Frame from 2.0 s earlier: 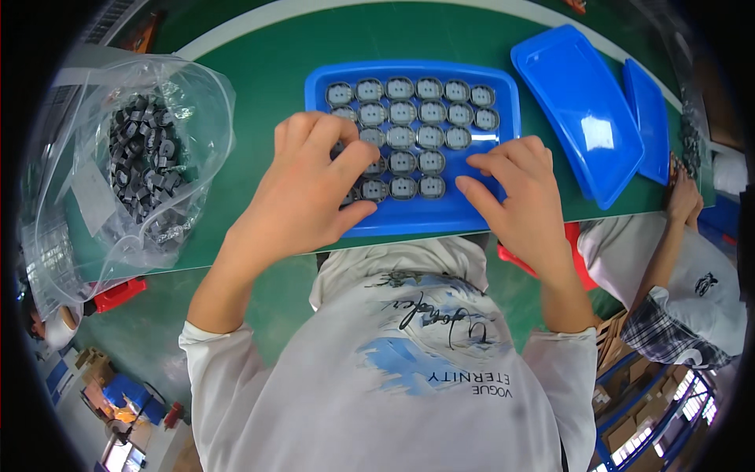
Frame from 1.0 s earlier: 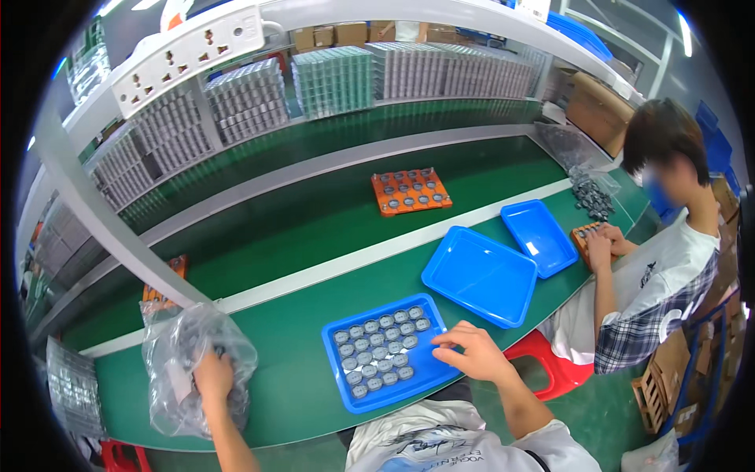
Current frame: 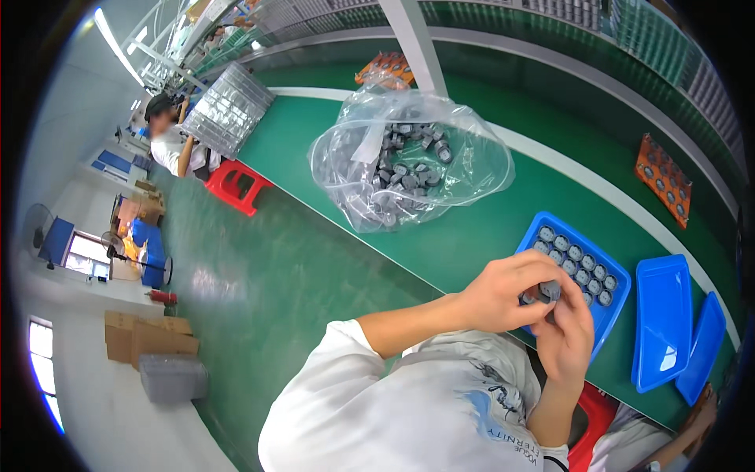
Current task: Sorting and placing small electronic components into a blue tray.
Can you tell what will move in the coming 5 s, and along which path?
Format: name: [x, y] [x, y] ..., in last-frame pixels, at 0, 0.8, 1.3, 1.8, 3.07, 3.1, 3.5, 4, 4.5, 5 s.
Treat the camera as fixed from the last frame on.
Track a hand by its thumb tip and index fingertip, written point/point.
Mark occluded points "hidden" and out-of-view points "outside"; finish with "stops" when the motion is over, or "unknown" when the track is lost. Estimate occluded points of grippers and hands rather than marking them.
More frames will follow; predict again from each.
small gray electronic component: hidden [485, 230] [485, 224] [574, 313] stops
small gray electronic component: hidden [612, 359] [605, 363] [595, 311] [597, 303] stops
small gray electronic component: hidden [459, 231] [474, 235] [494, 240] [494, 240] [494, 240] [494, 240] [476, 236] hidden hidden
left hand: [547, 304]/[558, 281] [454, 239]/[476, 207] [481, 230]/[491, 212] [557, 316]/[571, 316] [565, 288]/[576, 283] [562, 279]/[573, 273] [471, 220]/[476, 210] [458, 233]/[466, 220] [531, 321]/[550, 289] [409, 162]/[410, 152]
right hand: [568, 301]/[558, 269] [607, 358]/[623, 336] [599, 374]/[612, 354] [597, 327]/[602, 315] [590, 304]/[597, 297] [589, 306]/[596, 300] [604, 310]/[612, 298] [603, 312]/[611, 295] [547, 319]/[550, 294] [608, 352]/[615, 346]

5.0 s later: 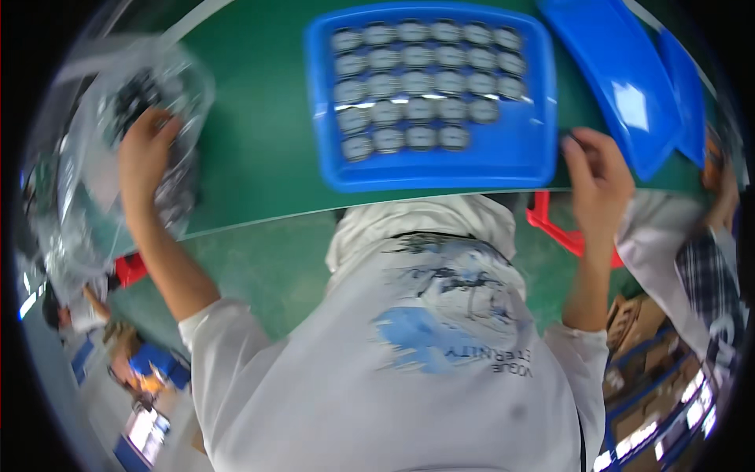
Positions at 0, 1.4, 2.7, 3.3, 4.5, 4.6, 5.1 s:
small gray electronic component: hidden [269, 139] [483, 138] stops
left hand: [168, 126]/[164, 115] [273, 152]/[262, 119] [454, 147]/[494, 77] [370, 158]/[388, 63] [370, 163]/[405, 61] [369, 163]/[403, 62] [383, 166]/[418, 67]
right hand: [570, 142]/[576, 129] [521, 135]/[519, 118] [492, 154]/[502, 132] [477, 156]/[488, 119] [500, 157]/[516, 108] [499, 157]/[516, 109] [499, 156]/[512, 123]

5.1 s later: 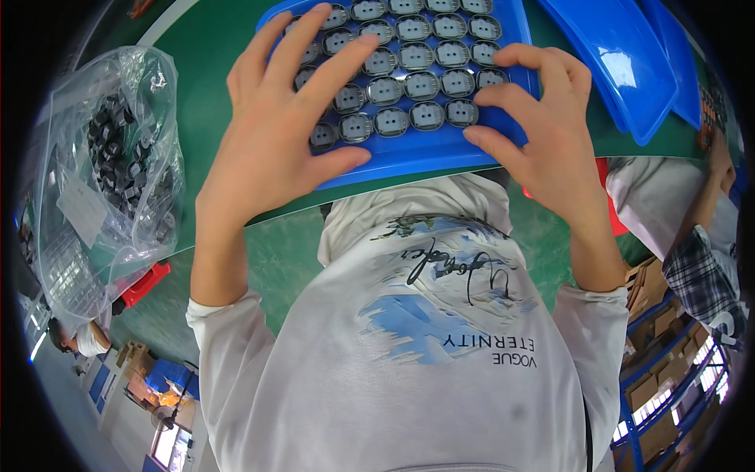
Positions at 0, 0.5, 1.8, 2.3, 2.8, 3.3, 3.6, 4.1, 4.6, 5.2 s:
small gray electronic component: hidden hidden hidden hidden hidden hidden hidden [502, 82] [563, 101] [558, 125]
left hand: [359, 154]/[380, 45] [336, 151]/[339, 41] [123, 163]/[117, 154] [146, 143]/[138, 133] [139, 136]/[133, 122] [137, 138]/[131, 124] [124, 150]/[111, 132] [258, 147]/[219, 108] [244, 144]/[221, 121] [264, 148]/[251, 135]
right hand: [483, 130]/[492, 92] [482, 131]/[488, 96] [524, 109]/[535, 82] [499, 98]/[496, 88] [488, 91]/[495, 48] [469, 88]/[499, 28] [479, 80]/[487, 6] [499, 98]/[473, 54] [552, 115]/[562, 110] [564, 134]/[567, 111]

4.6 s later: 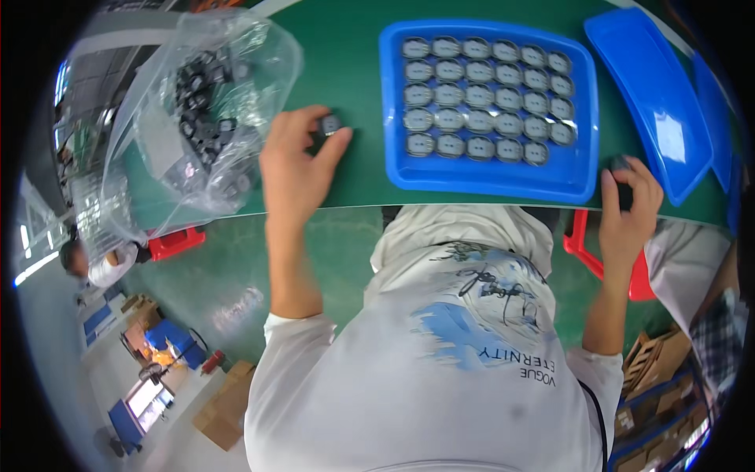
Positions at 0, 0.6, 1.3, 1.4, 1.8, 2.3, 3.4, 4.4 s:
small gray electronic component: [621, 165] [613, 186] [601, 187] [582, 182] [563, 172] [561, 163] stops
small gray electronic component: [329, 124] [349, 128] [325, 141] [327, 135] [331, 140] [325, 140] [372, 111] [370, 110]
left hand: [342, 137]/[326, 109] [357, 146]/[351, 131] [324, 157]/[322, 141] [325, 153]/[323, 139] [328, 156]/[324, 143] [328, 153]/[321, 142] [348, 122]/[362, 107] [346, 122]/[361, 107]
right hand: [609, 177]/[618, 173] [616, 195]/[622, 175] [598, 206]/[606, 194] [583, 206]/[590, 194] [568, 195]/[568, 184] [598, 171]/[606, 140] [542, 205]/[550, 175] [541, 203]/[551, 175]

